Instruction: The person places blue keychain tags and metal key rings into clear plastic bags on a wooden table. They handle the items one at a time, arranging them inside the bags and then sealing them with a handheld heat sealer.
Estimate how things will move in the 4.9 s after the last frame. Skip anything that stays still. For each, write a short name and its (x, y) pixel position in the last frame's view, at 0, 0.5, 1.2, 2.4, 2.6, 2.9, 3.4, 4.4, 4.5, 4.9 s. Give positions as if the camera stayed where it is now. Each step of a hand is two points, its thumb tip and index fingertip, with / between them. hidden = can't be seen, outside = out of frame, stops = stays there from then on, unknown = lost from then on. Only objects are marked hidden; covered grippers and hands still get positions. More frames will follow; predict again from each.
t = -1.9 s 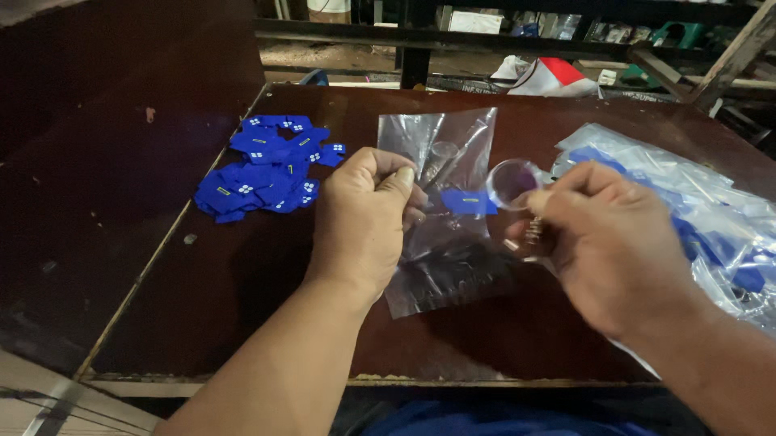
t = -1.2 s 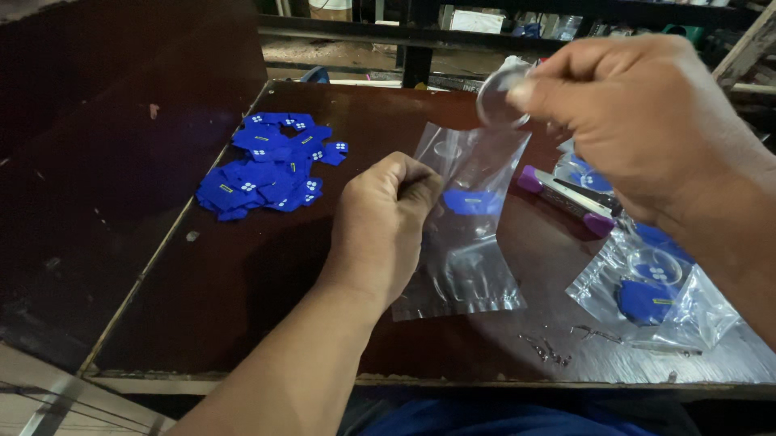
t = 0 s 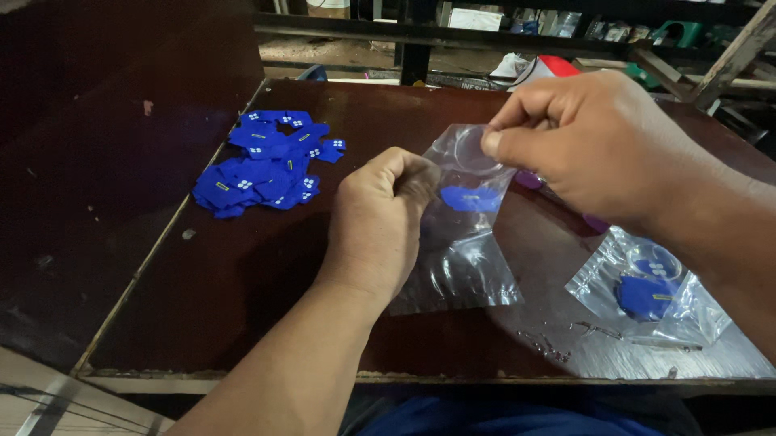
clear plastic bag: (458, 224) (470, 240) (466, 273) (454, 272) (464, 267) (466, 243) (461, 222) (452, 220) (451, 229) (390, 224)
clear round keychain with metal ring: (477, 149) (469, 169) (450, 181) (438, 166) (438, 169) (474, 157) (470, 198) (461, 282) (453, 288) (400, 278)
left hand: (436, 171)/(443, 190) (449, 189)/(457, 197) (459, 183)/(446, 199) (439, 168)/(440, 184) (439, 173)/(443, 183) (472, 165)/(474, 168) (458, 119)/(483, 148) (425, 164)/(427, 172) (431, 169)/(425, 173) (337, 188)/(355, 165)
right hand: (488, 139)/(485, 158) (484, 155)/(471, 153) (492, 173)/(448, 146) (460, 203)/(470, 206) (507, 169)/(507, 165) (543, 90)/(536, 83) (520, 94)/(507, 76) (467, 199)/(467, 199) (465, 208)/(466, 210) (537, 143)/(530, 130)

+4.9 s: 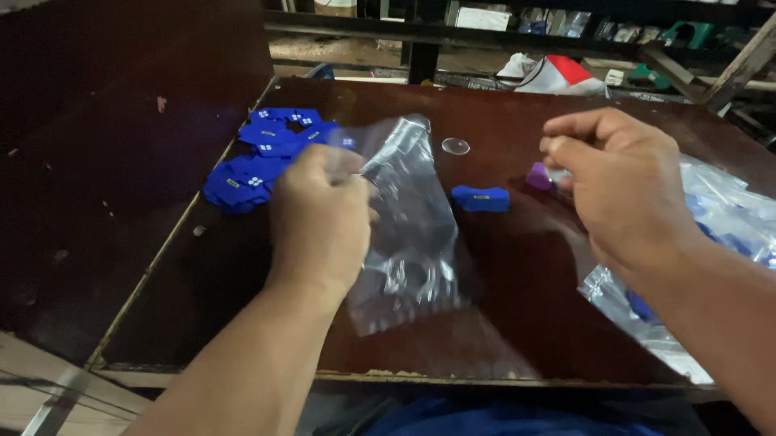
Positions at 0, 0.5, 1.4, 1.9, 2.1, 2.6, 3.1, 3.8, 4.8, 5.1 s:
clear plastic bag: (400, 224) (405, 229) (406, 228) (417, 227) (418, 212) (425, 224) (430, 231) (432, 233) (426, 232) (425, 227)
clear round keychain with metal ring: (410, 279) (423, 273) (422, 273) (418, 275) (412, 267) (416, 279) (424, 285) (432, 287) (427, 286) (424, 281)
clear plastic disc: (456, 147) (459, 158) (463, 177) hidden hidden hidden (467, 175) (453, 110) (446, 145) (442, 157)
left hand: (348, 188)/(366, 165) (358, 193)/(382, 181) (352, 194)/(370, 178) (381, 185)/(395, 167) (374, 181)/(392, 153) (381, 175)/(398, 171) (386, 183)/(393, 178) (399, 172)/(394, 194) (399, 172)/(397, 182) (397, 168)/(398, 182)
right hand: (549, 144)/(542, 131) (419, 183)/(411, 180) (473, 183)/(459, 165) (478, 181)/(483, 175) (475, 183)/(487, 177) (481, 183)/(480, 172) (476, 172)/(475, 165) (466, 102)/(460, 102) (455, 128)/(448, 132) (447, 134)/(440, 148)

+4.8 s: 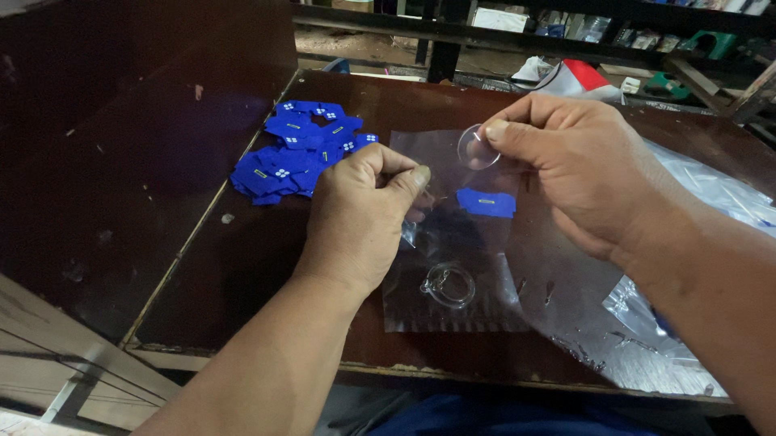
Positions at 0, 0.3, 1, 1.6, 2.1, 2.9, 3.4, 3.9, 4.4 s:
clear plastic bag: (451, 233) (451, 228) (465, 186) (425, 197) (412, 204) (416, 212) (416, 213) (412, 204) (417, 207)
clear round keychain with metal ring: (450, 286) (446, 281) (455, 252) (431, 262) (429, 258) (433, 263) (433, 262) (429, 251) (434, 257)
clear plastic disc: (479, 147) (475, 159) (455, 208) (396, 232) (395, 235) (396, 242) (392, 243) (390, 236) (398, 240)
left hand: (427, 172)/(425, 181) (425, 167)/(426, 181) (443, 151)/(431, 170) (403, 165)/(403, 167) (401, 154)/(400, 172) (399, 160)/(401, 163) (384, 155)/(388, 168) (388, 164)/(390, 162) (400, 163)/(398, 162)
right hand: (486, 130)/(479, 134) (479, 135)/(471, 150) (510, 88)/(507, 55) (489, 128)/(475, 128) (468, 208)/(473, 199) (503, 204)/(496, 213) (525, 189)/(511, 182) (534, 188)/(526, 173) (499, 200)/(505, 203)

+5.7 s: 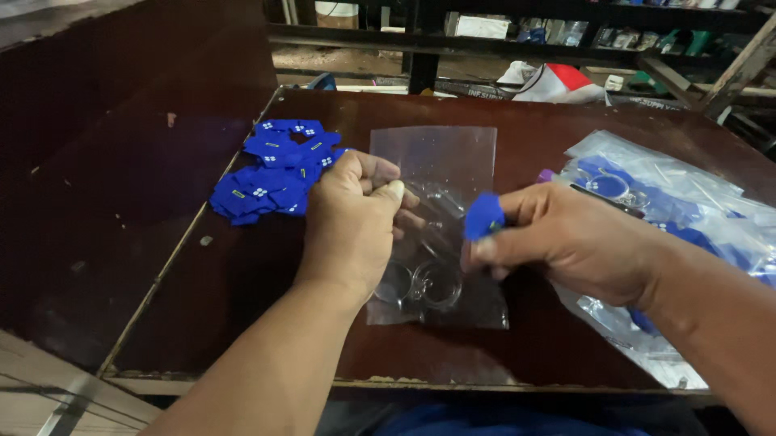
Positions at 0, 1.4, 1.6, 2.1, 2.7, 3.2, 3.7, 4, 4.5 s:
clear plastic bag: (434, 228) (451, 238) (448, 226) (450, 227) (449, 228) (450, 224) stops
clear round keychain with metal ring: (436, 285) (449, 298) (447, 283) (449, 280) (449, 283) (449, 277) stops
clear plastic disc: (390, 282) (405, 290) (404, 275) stops
blue keychain tag: (485, 217) (471, 124) (478, 111) (484, 120) (475, 264) (460, 263) (462, 252) (477, 225) (490, 214)
left hand: (395, 186)/(396, 177) (423, 191)/(428, 197) (427, 173)/(430, 188) (418, 181)/(424, 197) (422, 183)/(422, 194) (417, 183)/(423, 196) (418, 181)/(421, 197) (418, 180)/(421, 194) (417, 182)/(420, 172)
right hand: (473, 256)/(462, 262) (478, 146)/(473, 138) (493, 122)/(484, 133) (481, 124)/(471, 122) (494, 143)/(491, 127) (478, 255)/(466, 230) (474, 248)/(478, 240) (493, 222)/(495, 225) (507, 219)/(497, 199)

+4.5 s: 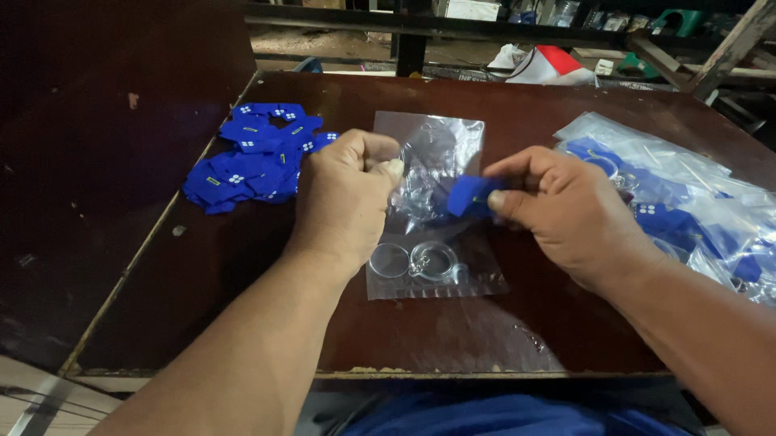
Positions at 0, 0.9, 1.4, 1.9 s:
blue keychain tag: (475, 197) (451, 91) (444, 102) (443, 109)
left hand: (400, 165)/(403, 155) (404, 164)/(405, 172) stops
right hand: (494, 202)/(483, 181) (475, 96)/(474, 91) (472, 96)/(470, 100) (468, 117)/(462, 118)

